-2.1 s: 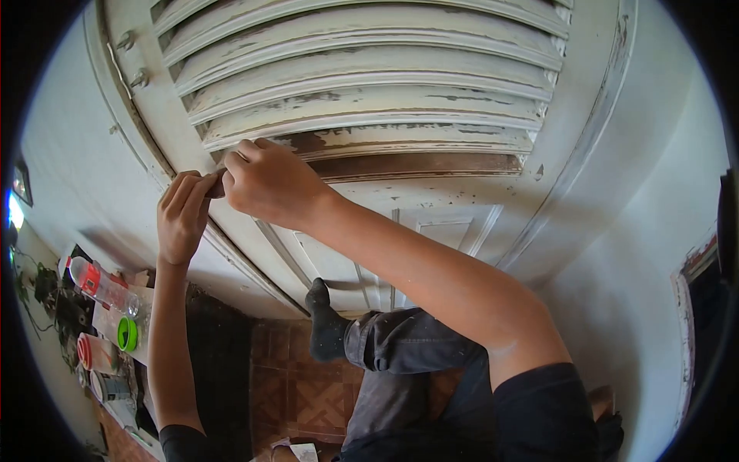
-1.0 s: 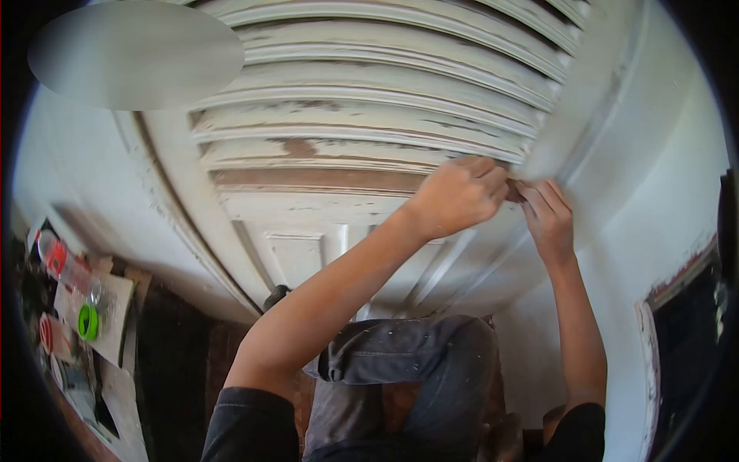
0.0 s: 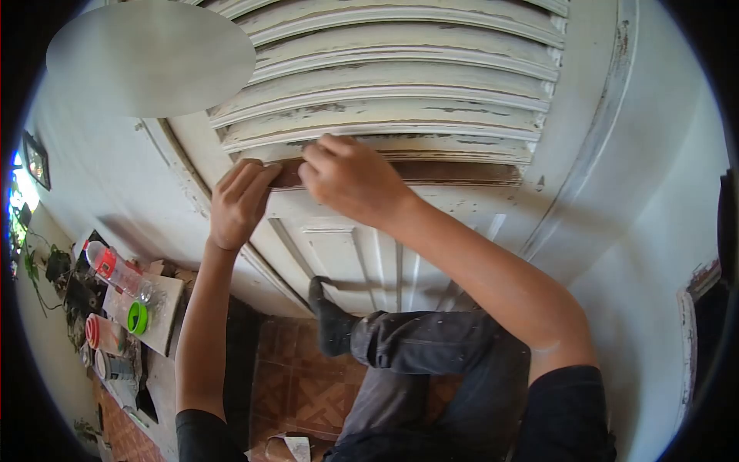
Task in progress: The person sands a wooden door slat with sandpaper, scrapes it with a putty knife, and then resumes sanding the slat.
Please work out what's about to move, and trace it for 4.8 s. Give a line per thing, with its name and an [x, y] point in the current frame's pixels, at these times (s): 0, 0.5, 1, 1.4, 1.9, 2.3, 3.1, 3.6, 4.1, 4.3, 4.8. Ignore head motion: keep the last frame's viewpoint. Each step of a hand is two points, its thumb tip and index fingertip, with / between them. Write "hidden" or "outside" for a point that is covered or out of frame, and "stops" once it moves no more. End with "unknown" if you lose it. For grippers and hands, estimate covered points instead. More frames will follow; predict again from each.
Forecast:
brown sandpaper piece: [289, 173] [514, 169] [540, 169] [538, 170] [524, 170] [441, 166] [252, 181] [480, 167] [488, 168] [366, 165] [249, 181]
left hand: [270, 181]/[276, 164] [481, 179]/[491, 163] [513, 170]/[511, 165] [511, 174]/[508, 170] [490, 177]/[488, 173] [402, 180]/[399, 171] [234, 190]/[235, 174] [437, 175]/[453, 157] [450, 178]/[447, 170] [328, 181]/[332, 163] [238, 184]/[245, 168]
right hand: [319, 181]/[326, 178] [535, 181]/[530, 166] [548, 180]/[542, 159] [548, 181]/[544, 159] [543, 175]/[539, 162] [470, 165]/[463, 161] [284, 179]/[286, 180] [508, 172]/[503, 164] [515, 172]/[505, 157] [401, 168]/[391, 161] [276, 179]/[284, 181]

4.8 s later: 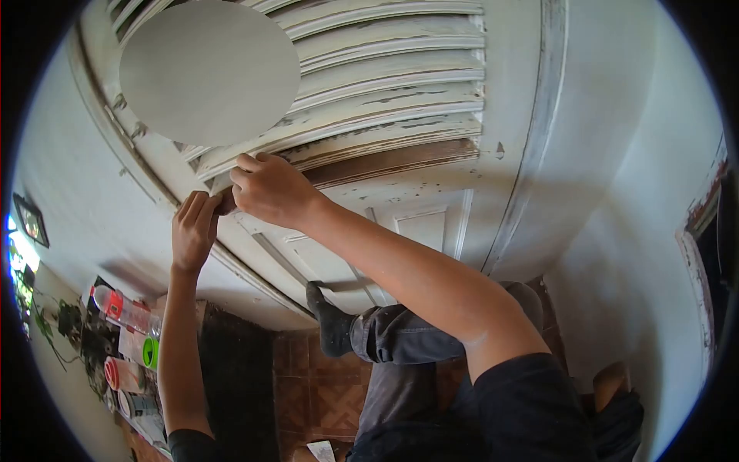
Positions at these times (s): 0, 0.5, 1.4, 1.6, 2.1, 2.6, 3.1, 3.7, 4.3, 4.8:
brown sandpaper piece: [226, 202] [477, 141] [220, 205] [234, 199] [490, 138] [320, 170] [219, 254] [428, 279] stops
left hand: [218, 207]/[221, 191] [440, 158]/[451, 137] [209, 217]/[207, 203] [220, 207]/[219, 194] [459, 154]/[460, 141] [288, 192]/[292, 169] [207, 259]/[207, 252] [428, 284]/[428, 281] [421, 269]/[428, 274] [414, 268]/[420, 278]
right hand: [249, 196]/[256, 196] [507, 142]/[496, 132] [237, 198]/[238, 200] [261, 185]/[266, 189] [514, 141]/[499, 128] [357, 160]/[339, 159] [242, 253]/[249, 248] [433, 285]/[440, 279] [435, 281]/[438, 275] [433, 287]/[437, 277]

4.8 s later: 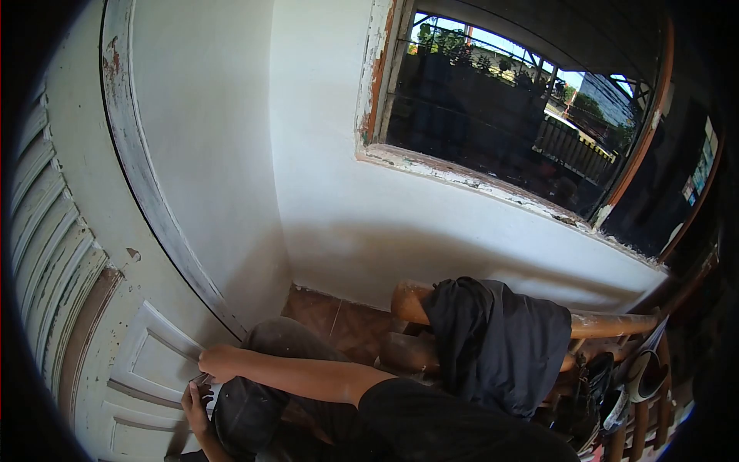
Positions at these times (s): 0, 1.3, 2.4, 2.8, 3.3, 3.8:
brown sandpaper piece: [202, 380] [199, 383] outside outside outside outside
left hand: [188, 381]/[203, 383] [195, 387]/[192, 379] outside outside outside unknown
right hand: [216, 380]/[210, 371] [205, 375]/[202, 372] [200, 389]/[196, 377] outside/[121, 458] unknown

